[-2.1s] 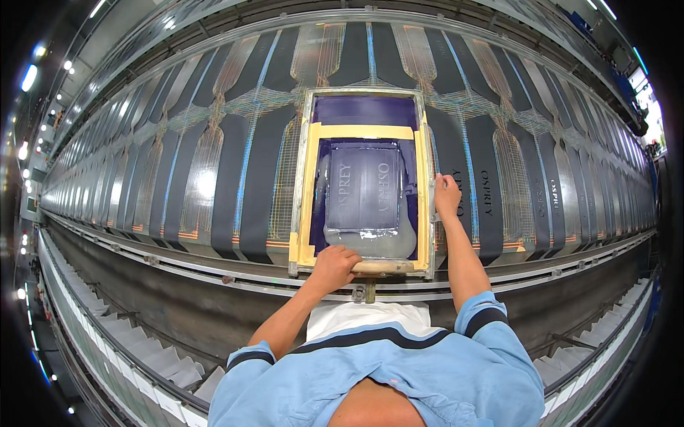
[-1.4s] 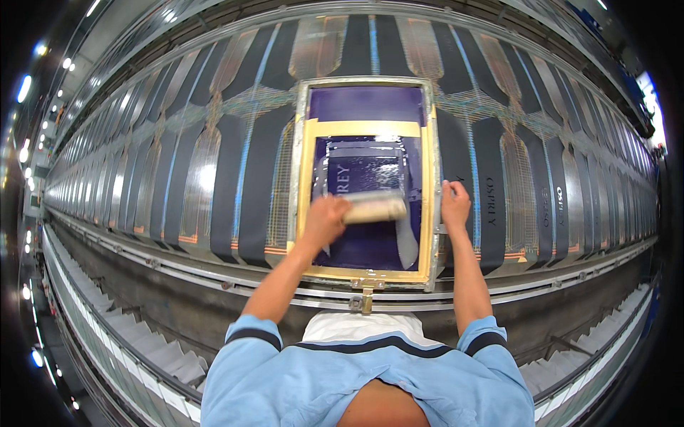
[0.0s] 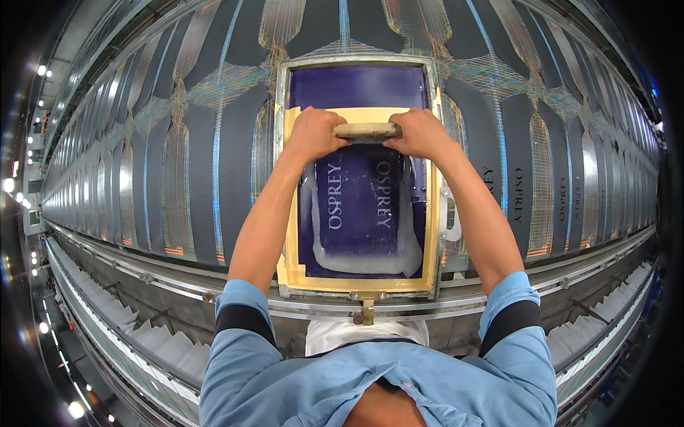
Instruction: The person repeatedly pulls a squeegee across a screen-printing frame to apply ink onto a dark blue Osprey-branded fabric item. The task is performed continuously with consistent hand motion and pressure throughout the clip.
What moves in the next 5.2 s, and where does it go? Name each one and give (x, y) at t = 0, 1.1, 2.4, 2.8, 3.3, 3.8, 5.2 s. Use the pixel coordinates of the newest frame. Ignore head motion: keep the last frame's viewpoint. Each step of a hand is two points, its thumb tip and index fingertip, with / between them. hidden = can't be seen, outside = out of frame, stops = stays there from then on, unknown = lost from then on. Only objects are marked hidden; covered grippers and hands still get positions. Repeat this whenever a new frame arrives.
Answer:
wooden-handled squeegee: (367, 132) (369, 152) (371, 156) (372, 250) (380, 286) (359, 149) (214, 197)
purple Osprey screen-printing frame: (361, 171) (361, 171) (361, 171) (361, 171) (359, 169) (359, 160) (241, 176)
left hand: (348, 141)/(343, 131) (352, 160)/(348, 153) (353, 167)/(350, 155) (348, 255)/(352, 241) (359, 292)/(367, 281) (340, 158)/(344, 150) (203, 205)/(200, 197)
right hand: (388, 142)/(398, 129) (394, 162)/(396, 151) (395, 166)/(395, 151) (395, 237)/(403, 215) (452, 174)/(459, 173) (454, 179)/(456, 177) (249, 180)/(265, 165)

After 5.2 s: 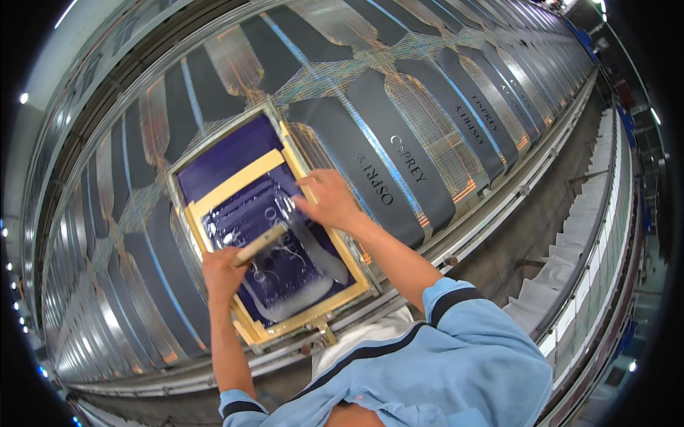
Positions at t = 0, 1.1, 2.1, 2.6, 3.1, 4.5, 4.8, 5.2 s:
wooden-handled squeegee: (256, 247) (243, 197) (302, 288) (209, 334) (213, 350) (165, 266) (157, 253) (202, 333)
purple Osprey screen-printing frame: (265, 222) (265, 222) (264, 222) (182, 279) stops
left hand: (247, 261)/(241, 253) (238, 213)/(227, 209) (287, 305)/(285, 295) (200, 343)/(196, 336) (204, 355)/(202, 350) (163, 277)/(156, 273) (156, 264)/(150, 261) (196, 337)/(192, 330)
right hand: (295, 201)/(301, 183) (265, 196)/(263, 183) (335, 176)/(341, 178) (223, 247)/(229, 244) (221, 252)/(227, 249) (179, 264)/(176, 254) (171, 254)/(169, 243) (214, 329)/(208, 318)

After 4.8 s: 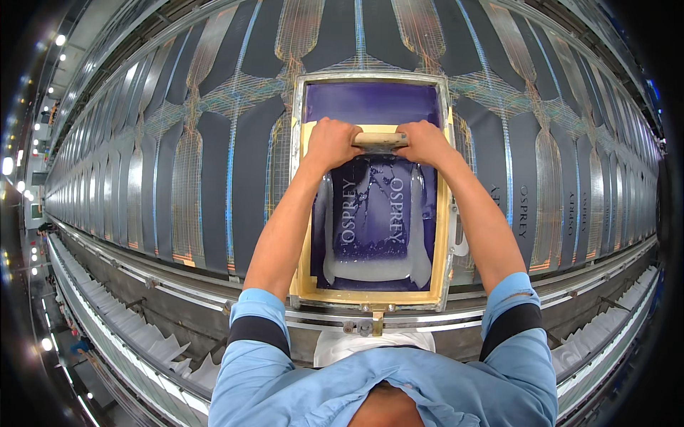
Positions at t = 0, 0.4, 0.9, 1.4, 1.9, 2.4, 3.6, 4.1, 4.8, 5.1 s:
wooden-handled squeegee: (374, 140) (375, 261) (377, 265) (240, 254) (240, 260) (232, 161) (238, 151) (237, 257) (186, 248) (160, 253)
purple Osprey screen-printing frame: (372, 186) (372, 186) (374, 188) (246, 187) (248, 187) (245, 187) (245, 187) (245, 187) (196, 186) (168, 190)
left hand: (361, 150)/(354, 141) (355, 262)/(363, 253) (351, 268)/(357, 262) (229, 260)/(227, 252) (224, 261)/(227, 254) (224, 170)/(223, 162) (228, 161)/(225, 153) (228, 262)/(226, 249) (179, 252)/(178, 243) (153, 258)/(152, 249)
right hand: (397, 153)/(398, 140) (400, 263)/(402, 248) (462, 185)/(467, 188) (316, 187)/(324, 186) (314, 187)/(324, 189) (244, 171)/(251, 155) (254, 159)/(260, 148) (246, 258)/(258, 238) (241, 188)/(250, 188) (197, 191)/(206, 190)

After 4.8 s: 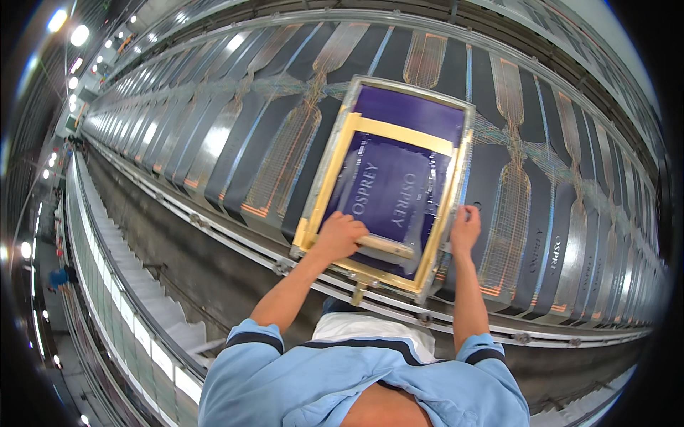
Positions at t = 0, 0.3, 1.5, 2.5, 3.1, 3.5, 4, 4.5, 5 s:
wooden-handled squeegee: (376, 244) (322, 237) (360, 132) (358, 147) (332, 228) (319, 223) (227, 197) (243, 160) (263, 120)
purple Osprey screen-printing frame: (392, 184) (348, 171) (351, 173) (351, 173) (354, 175) (345, 173) (259, 146) stops
left hand: (358, 246)/(367, 235) (299, 238)/(310, 228) (348, 136)/(349, 128) (345, 151)/(345, 143) (306, 226)/(315, 217) (294, 221)/(301, 213) (215, 198)/(218, 191) (230, 159)/(236, 155) (255, 126)/(255, 120)
right hand: (465, 208)/(466, 211) (417, 190)/(422, 194) (374, 142)/(380, 136) (372, 158)/(379, 151) (404, 190)/(417, 188) (413, 184)/(417, 190) (302, 155)/(306, 159) (292, 151)/(300, 152) (270, 128)/(278, 124)

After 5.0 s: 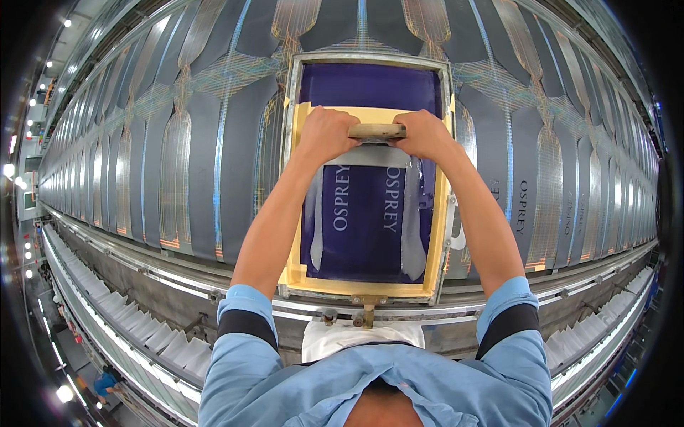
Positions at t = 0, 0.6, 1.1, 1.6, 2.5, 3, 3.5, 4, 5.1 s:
wooden-handled squeegee: (371, 132) (373, 200) (370, 135) (375, 255) (228, 247) (226, 228) (224, 138) (228, 244) (223, 245)
purple Osprey screen-printing frame: (368, 172) (368, 172) (368, 172) (368, 172) (236, 169) (246, 168) (239, 171) stops
left hand: (358, 143)/(352, 133) (352, 208)/(353, 197) (358, 148)/(351, 137) (348, 258)/(356, 242) (213, 255)/(214, 246) (208, 231)/(212, 221) (213, 146)/(211, 140) (213, 246)/(213, 237) (210, 245)/(211, 239)
right hand: (395, 146)/(401, 136) (398, 211)/(401, 199) (394, 150)/(397, 138) (416, 231)/(427, 214) (308, 172)/(316, 176) (302, 174)/(311, 176) (236, 151)/(247, 135) (247, 249)/(246, 236) (233, 248)/(242, 232)

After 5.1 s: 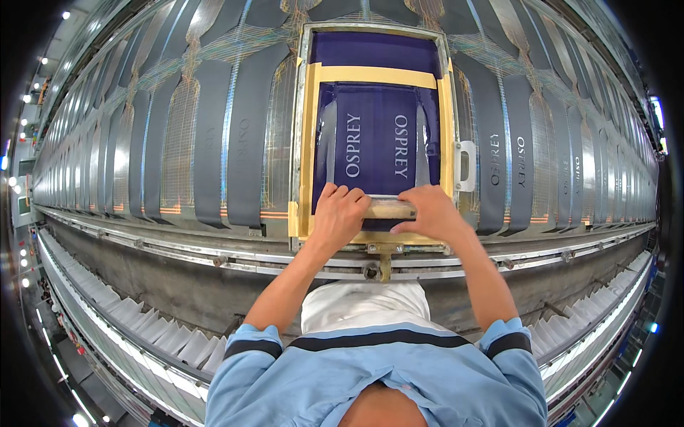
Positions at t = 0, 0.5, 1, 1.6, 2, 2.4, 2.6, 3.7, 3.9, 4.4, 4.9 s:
wooden-handled squeegee: (381, 209) (381, 213) (231, 210) (233, 151) (231, 101) (231, 189) (231, 173) (232, 208) (234, 209) (152, 205) (148, 218)
purple Osprey screen-printing frame: (376, 133) (374, 133) (239, 135) (238, 134) (238, 134) (238, 134) (238, 134) (236, 139) (240, 139) (155, 152) (154, 153)
left hand: (357, 212)/(363, 204) (347, 215)/(355, 205) (212, 218)/(215, 207) (212, 160)/(218, 149) (218, 111)/(215, 104) (215, 193)/(216, 184) (214, 177)/(214, 169) (214, 213)/(217, 202) (214, 214)/(218, 203) (143, 210)/(143, 200) (140, 216)/(141, 210)
right hand: (400, 210)/(405, 193) (465, 132)/(467, 135) (316, 128)/(323, 130) (288, 120)/(300, 118) (246, 108)/(251, 93) (251, 194)/(247, 180) (252, 178)/(249, 164) (288, 139)/(302, 131) (324, 128)/(333, 134) (196, 139)/(204, 141) (194, 140)/(203, 142)

